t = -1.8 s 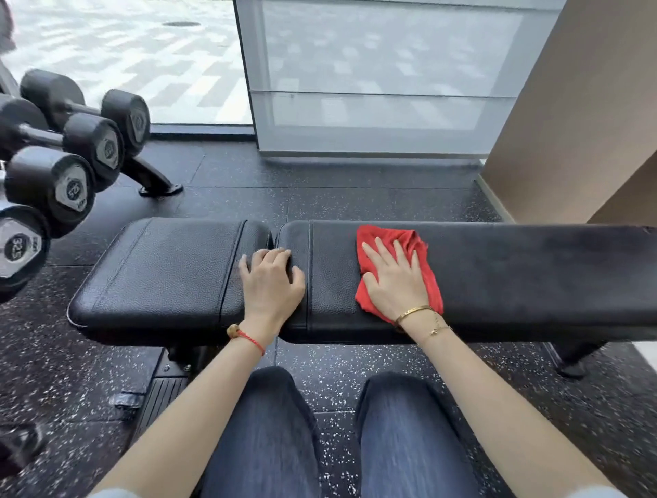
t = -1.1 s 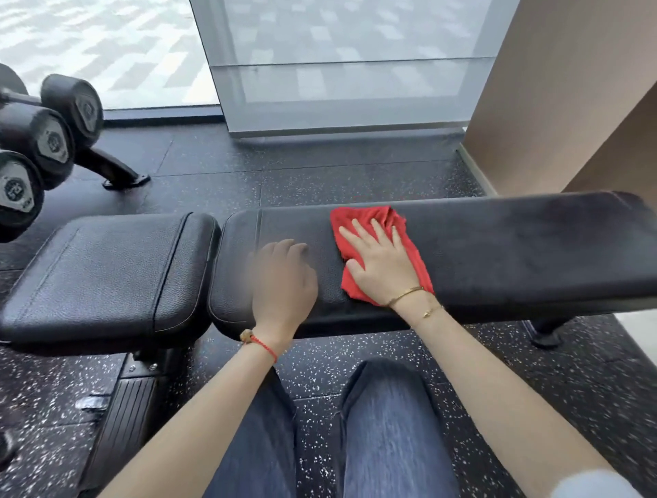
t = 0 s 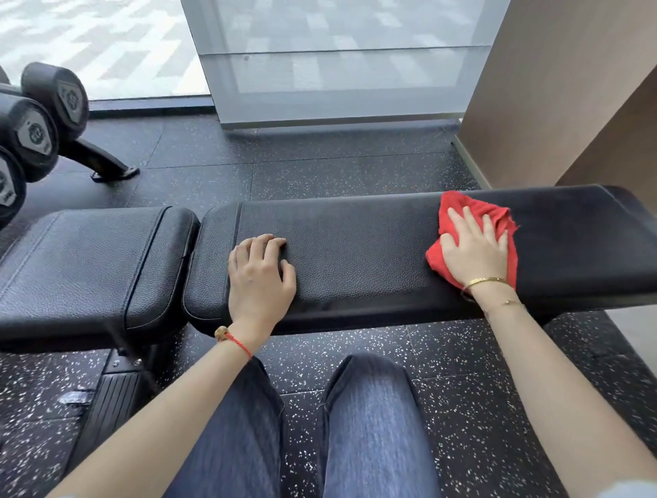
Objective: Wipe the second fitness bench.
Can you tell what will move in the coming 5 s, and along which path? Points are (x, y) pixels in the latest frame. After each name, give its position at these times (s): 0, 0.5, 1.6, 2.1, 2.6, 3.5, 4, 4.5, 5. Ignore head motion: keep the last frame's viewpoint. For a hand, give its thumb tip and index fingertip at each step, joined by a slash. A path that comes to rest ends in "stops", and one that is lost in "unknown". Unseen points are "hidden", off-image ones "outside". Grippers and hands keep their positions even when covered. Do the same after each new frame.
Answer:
red towel: (474, 241) (408, 259) (534, 230) (480, 258) (492, 215) (548, 213) (446, 248) (446, 227) (308, 252)
left hand: (281, 264)/(277, 244) (284, 264)/(279, 247) (362, 252)/(357, 235) (361, 255)/(356, 234) (361, 253)/(356, 236) (360, 255)/(355, 235) (361, 254)/(356, 236) (346, 255)/(339, 236) (259, 259)/(262, 245)
right hand: (447, 236)/(452, 210) (382, 263)/(376, 228) (504, 221)/(514, 202) (453, 258)/(449, 228) (464, 207)/(467, 186) (520, 201)/(528, 186) (420, 253)/(412, 221) (419, 223)/(419, 197) (283, 262)/(275, 228)

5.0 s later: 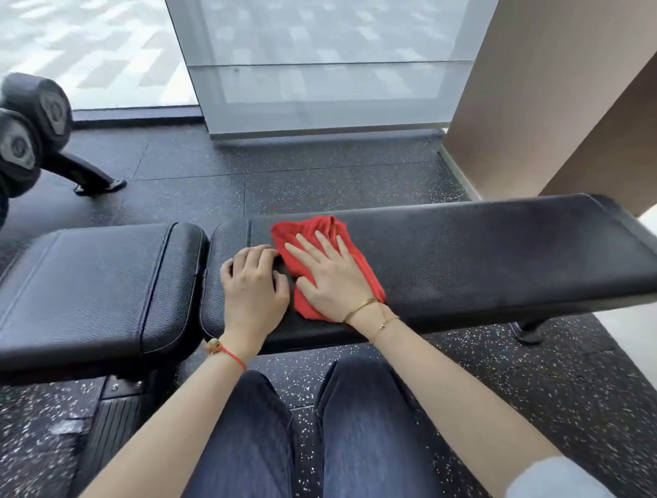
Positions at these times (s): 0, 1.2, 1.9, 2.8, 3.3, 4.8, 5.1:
red towel: (323, 266) (334, 303) (413, 285) (459, 262) (375, 239) (264, 245) (257, 282)
left hand: (276, 275)/(276, 261) (274, 279)/(275, 260) (273, 279)/(274, 260) (274, 279)/(275, 260) (275, 280)/(275, 260) (165, 286)/(166, 266) (165, 287)/(165, 265)
right hand: (300, 277)/(289, 243) (301, 313)/(306, 275) (388, 287)/(384, 253) (437, 261)/(435, 231) (349, 240)/(345, 211) (235, 251)/(225, 223) (238, 299)/(215, 267)

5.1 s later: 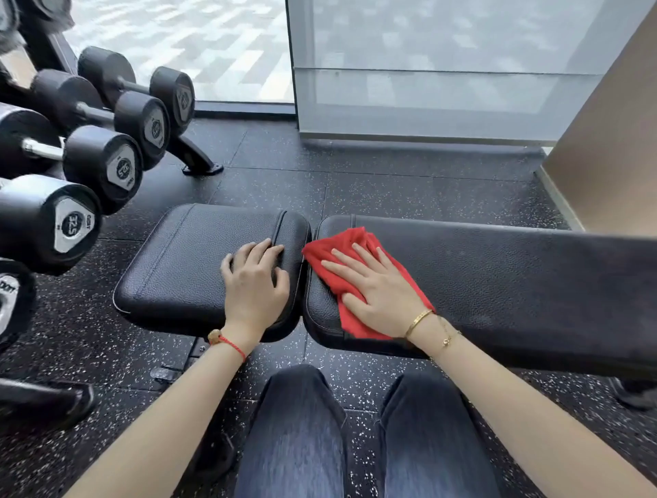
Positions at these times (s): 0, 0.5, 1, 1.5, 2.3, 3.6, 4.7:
red towel: (364, 282) (373, 279) (441, 253) (507, 280) (583, 297) (588, 265) (519, 266)
left hand: (279, 271)/(279, 251) (278, 270)/(278, 249) (286, 271)/(290, 250) (413, 279)/(416, 263) (415, 283)/(416, 268) stops
right hand: (345, 295)/(326, 260) (346, 289)/(335, 252) (410, 250)/(412, 221) (480, 280)/(478, 246) (552, 289)/(558, 258) (558, 254)/(561, 229) (489, 258)/(489, 229)

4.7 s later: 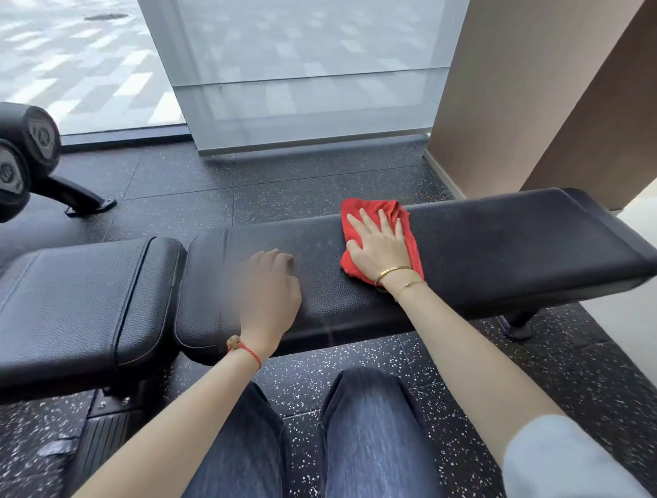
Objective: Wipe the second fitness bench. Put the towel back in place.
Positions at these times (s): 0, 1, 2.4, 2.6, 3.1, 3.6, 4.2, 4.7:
red towel: (379, 241) (351, 268) hidden hidden hidden hidden hidden hidden
right hand: (351, 240)/(350, 213) (348, 267)/(367, 251) unknown

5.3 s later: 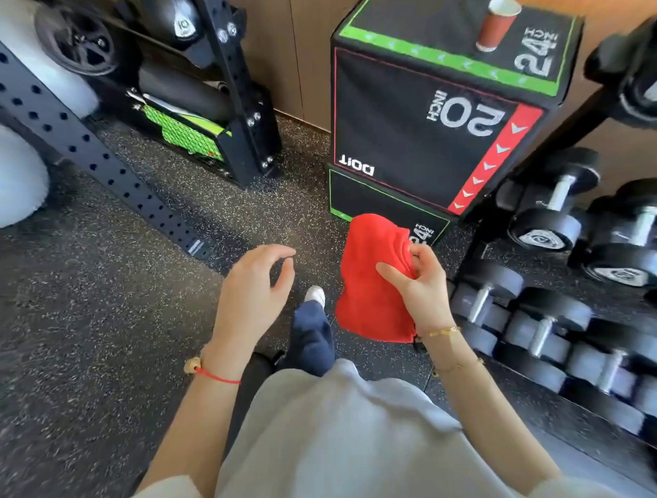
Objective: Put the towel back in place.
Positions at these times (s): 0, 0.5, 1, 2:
red towel: (376, 278) (323, 119) (334, 69) (388, 14)
left hand: (287, 262)/(292, 253) (258, 90)/(265, 88) (283, 33)/(290, 34) outside
right hand: (377, 267)/(395, 257) (326, 108)/(343, 106) (338, 59)/(353, 58) (392, 10)/(405, 8)

